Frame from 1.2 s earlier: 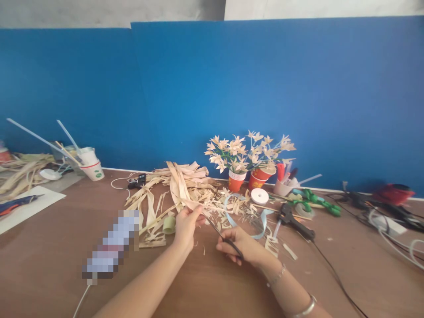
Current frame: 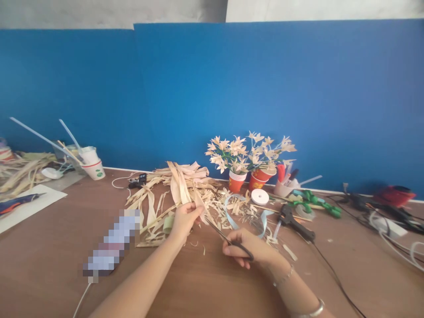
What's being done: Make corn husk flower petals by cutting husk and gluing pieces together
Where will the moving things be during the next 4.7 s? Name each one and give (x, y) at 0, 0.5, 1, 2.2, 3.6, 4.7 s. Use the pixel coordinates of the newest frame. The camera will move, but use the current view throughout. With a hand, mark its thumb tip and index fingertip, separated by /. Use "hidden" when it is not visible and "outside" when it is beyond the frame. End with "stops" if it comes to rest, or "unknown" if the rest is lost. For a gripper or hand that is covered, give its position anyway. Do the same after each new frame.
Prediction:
black-handled scissors: (231, 243) (230, 243) (229, 243) (239, 226) (236, 226) hidden
left hand: (204, 207)/(202, 212) (209, 211)/(206, 215) (211, 212)/(207, 218) (202, 205)/(200, 210) (204, 219)/(208, 221) (210, 223)/(219, 219)
right hand: (224, 251)/(226, 255) (222, 251)/(226, 256) (221, 251)/(227, 256) (226, 224)/(230, 212) (239, 229)/(237, 220) (224, 220)/(226, 229)

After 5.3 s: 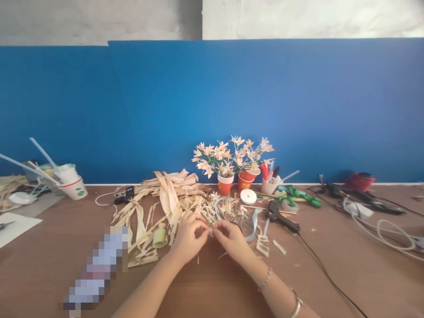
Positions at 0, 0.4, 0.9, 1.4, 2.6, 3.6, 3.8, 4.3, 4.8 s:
left hand: (206, 229)/(208, 233) (206, 231)/(213, 230) (205, 230)/(210, 230) (207, 229)/(211, 233) (206, 229)/(208, 234) (197, 225)/(201, 226) (201, 228)/(207, 223) (207, 229)/(210, 231) (207, 229)/(209, 235)

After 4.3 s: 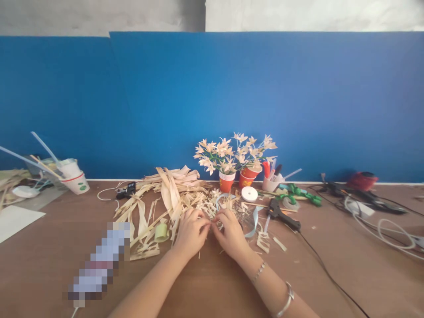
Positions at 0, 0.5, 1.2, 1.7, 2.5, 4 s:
small corn husk petal: (211, 223) (212, 222) (206, 235) stops
left hand: (208, 225)/(211, 227) (208, 225)/(210, 231) (198, 219)/(200, 225) (201, 227)/(208, 230) (204, 223)/(207, 227) (207, 226)/(208, 230)

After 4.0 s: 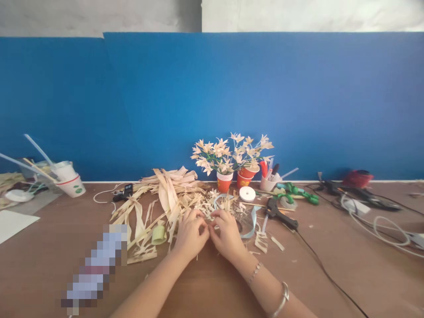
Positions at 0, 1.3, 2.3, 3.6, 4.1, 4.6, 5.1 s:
left hand: (205, 227)/(206, 231) (194, 222)/(197, 224) (192, 216)/(200, 207) (204, 225)/(207, 229) (202, 222)/(204, 227) (205, 224)/(207, 228) (196, 221)/(200, 225)
right hand: (213, 225)/(210, 229) (214, 226)/(213, 231) (219, 218)/(216, 223) (212, 225)/(210, 229) (218, 221)/(216, 222) (213, 223)/(211, 225) (215, 226)/(213, 230)

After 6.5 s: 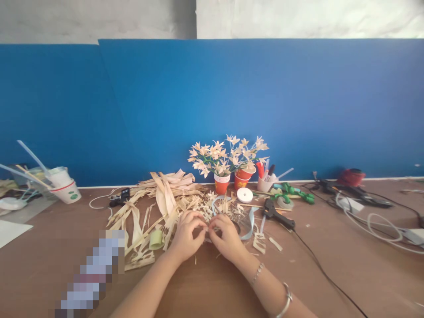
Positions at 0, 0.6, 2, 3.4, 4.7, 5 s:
left hand: (201, 230)/(207, 229) (203, 227)/(206, 232) (184, 212)/(185, 215) (200, 226)/(200, 234) (198, 224)/(199, 229) (199, 222)/(200, 223)
right hand: (212, 228)/(210, 233) (212, 226)/(211, 230) (186, 255)/(186, 258) (210, 227)/(208, 230) (210, 224)/(208, 229) (211, 220)/(210, 224)

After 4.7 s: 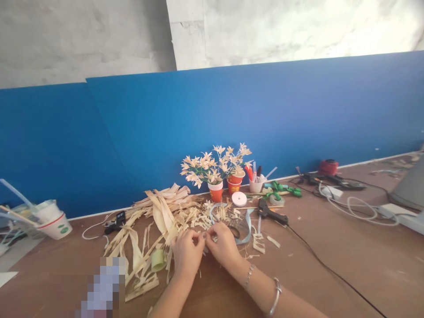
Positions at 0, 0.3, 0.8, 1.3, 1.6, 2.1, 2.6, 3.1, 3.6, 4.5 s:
left hand: (199, 236)/(200, 241) (199, 233)/(200, 234) (201, 234)/(202, 241) (202, 234)/(202, 242) (202, 234)/(201, 243) (201, 238)/(202, 245) (202, 238)/(203, 244) (201, 243)/(202, 247) (189, 243)/(198, 243) (184, 228)/(187, 239)
right hand: (210, 234)/(209, 239) (211, 229)/(210, 234) (208, 233)/(206, 238) (209, 235)/(206, 240) (209, 237)/(206, 240) (211, 238)/(208, 240) (209, 238)/(208, 242) (224, 217)/(222, 221) (225, 219)/(222, 223) (229, 218)/(229, 224)

